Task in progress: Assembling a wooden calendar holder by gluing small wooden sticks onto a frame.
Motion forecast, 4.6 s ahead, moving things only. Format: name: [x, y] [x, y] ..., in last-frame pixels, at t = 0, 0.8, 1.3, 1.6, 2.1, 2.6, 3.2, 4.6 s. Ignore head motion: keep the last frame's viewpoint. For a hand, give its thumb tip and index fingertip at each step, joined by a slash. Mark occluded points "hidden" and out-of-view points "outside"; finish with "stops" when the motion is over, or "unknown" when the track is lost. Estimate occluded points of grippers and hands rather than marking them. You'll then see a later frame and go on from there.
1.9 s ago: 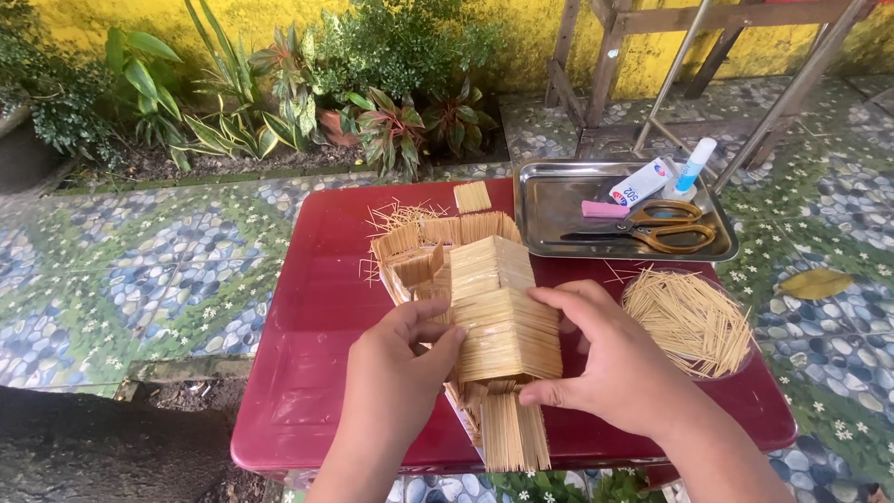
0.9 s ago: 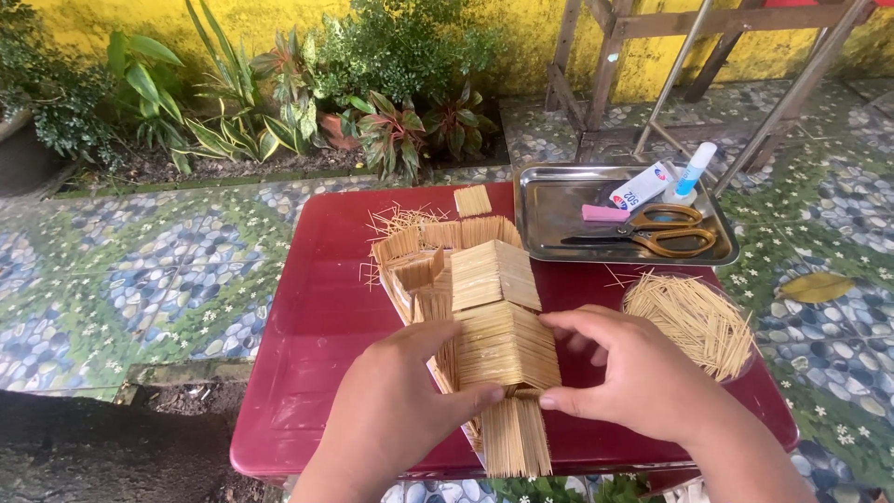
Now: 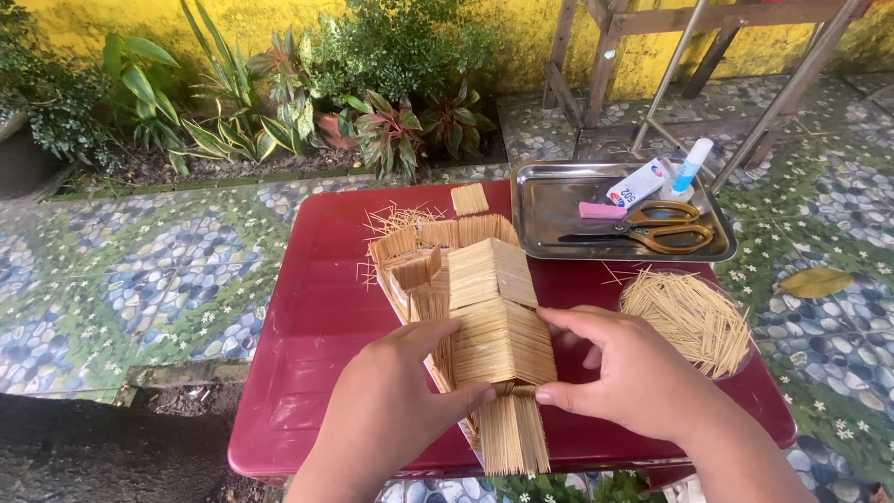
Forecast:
left hand: [487, 391]/[454, 318] [481, 396]/[450, 321] [479, 400]/[449, 322] [477, 397]/[451, 320] [476, 393]/[461, 326] [480, 391]/[453, 327] [501, 409]/[453, 299] [496, 403]/[454, 301]

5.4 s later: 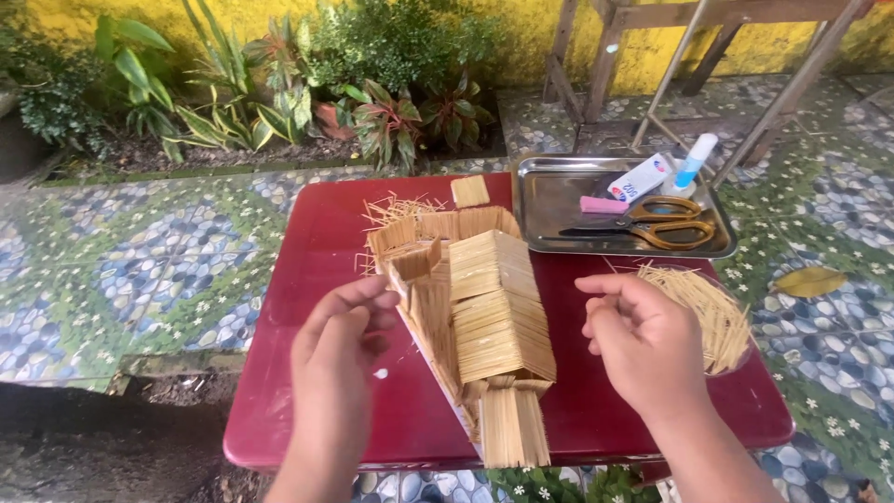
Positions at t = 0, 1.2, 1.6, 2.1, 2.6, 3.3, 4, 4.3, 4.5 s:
left hand: [363, 323]/[385, 286] [479, 383]/[464, 322] [477, 386]/[465, 325] [483, 383]/[467, 325] [488, 379]/[457, 304] [492, 380]/[448, 314] [491, 373]/[449, 300] [496, 374]/[446, 288] [511, 382]/[448, 289]
right hand: [602, 311]/[576, 291] [576, 315]/[562, 296] [574, 317]/[560, 299] [572, 319]/[557, 302] [566, 332]/[543, 299] [525, 371]/[531, 305] [525, 374]/[531, 303] [526, 359]/[541, 285] [514, 365]/[544, 285]

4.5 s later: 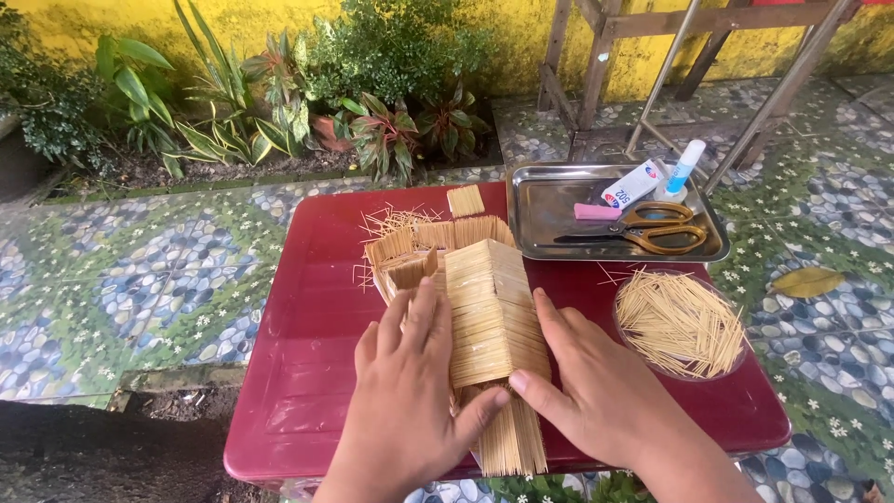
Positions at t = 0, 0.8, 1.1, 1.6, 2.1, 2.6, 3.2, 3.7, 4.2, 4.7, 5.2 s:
left hand: [508, 387]/[444, 296] [515, 388]/[446, 297] [516, 389]/[449, 296] [381, 318]/[373, 265] [357, 317]/[369, 288] [365, 318]/[376, 293] [361, 317]/[375, 292] [365, 316]/[382, 292] [370, 316]/[388, 296] stops
right hand: [511, 370]/[540, 289] [500, 374]/[540, 294] [499, 376]/[537, 293] [583, 308]/[567, 275] [592, 303]/[564, 288] [590, 302]/[561, 288] [589, 304]/[561, 286] [585, 305]/[559, 288] stops

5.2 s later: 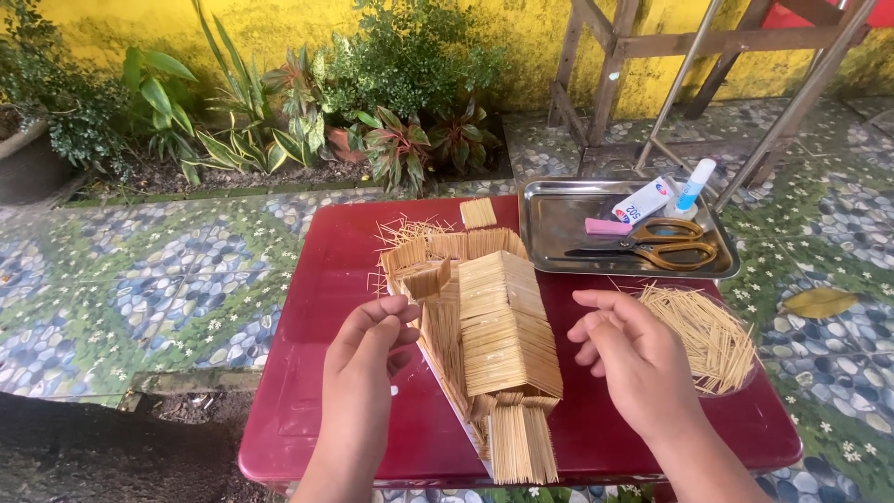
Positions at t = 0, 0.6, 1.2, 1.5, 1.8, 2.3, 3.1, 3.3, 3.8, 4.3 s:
left hand: [389, 324]/[407, 305] [388, 324]/[405, 305] [389, 324]/[407, 305] [388, 325]/[406, 306] [386, 324]/[404, 305] [386, 324]/[403, 304] [428, 334]/[437, 310] [435, 333]/[438, 309] [453, 346]/[450, 314] [464, 354]/[462, 325]
right hand: [594, 320]/[572, 300] [597, 318]/[575, 297] [596, 319]/[574, 297] [594, 319]/[573, 297] [594, 320]/[573, 297] [597, 318]/[575, 296] [595, 319]/[568, 307] [591, 321]/[564, 311] [587, 324]/[560, 312] [565, 360]/[556, 360]

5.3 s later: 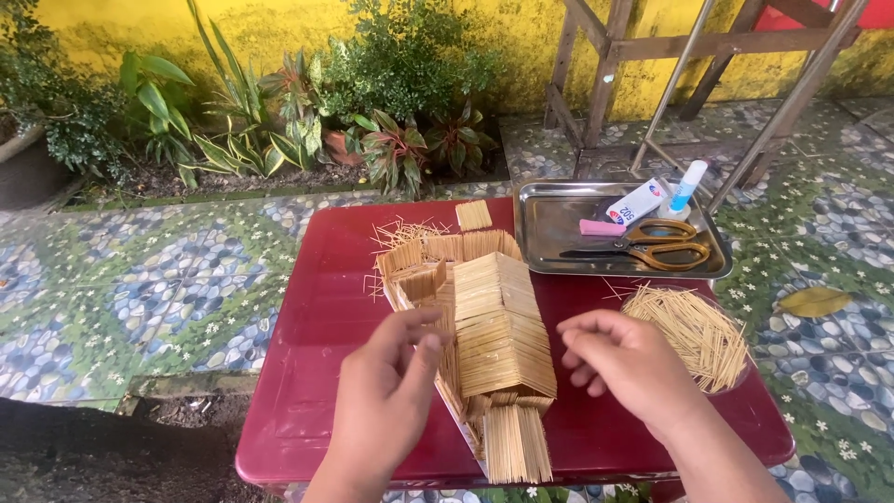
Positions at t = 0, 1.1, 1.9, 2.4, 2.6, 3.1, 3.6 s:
white and blue glue bottle: [687, 187] [687, 187] [687, 187] [683, 185] [687, 187] [602, 312] [571, 204]
left hand: [433, 338]/[442, 318] [367, 315]/[379, 300] [359, 318]/[377, 303] stops
right hand: [574, 347]/[556, 340] [595, 329]/[573, 318] [672, 211]/[698, 202] [652, 214]/[678, 220] [657, 207]/[694, 223] [584, 335]/[583, 328] [551, 224]/[568, 235]

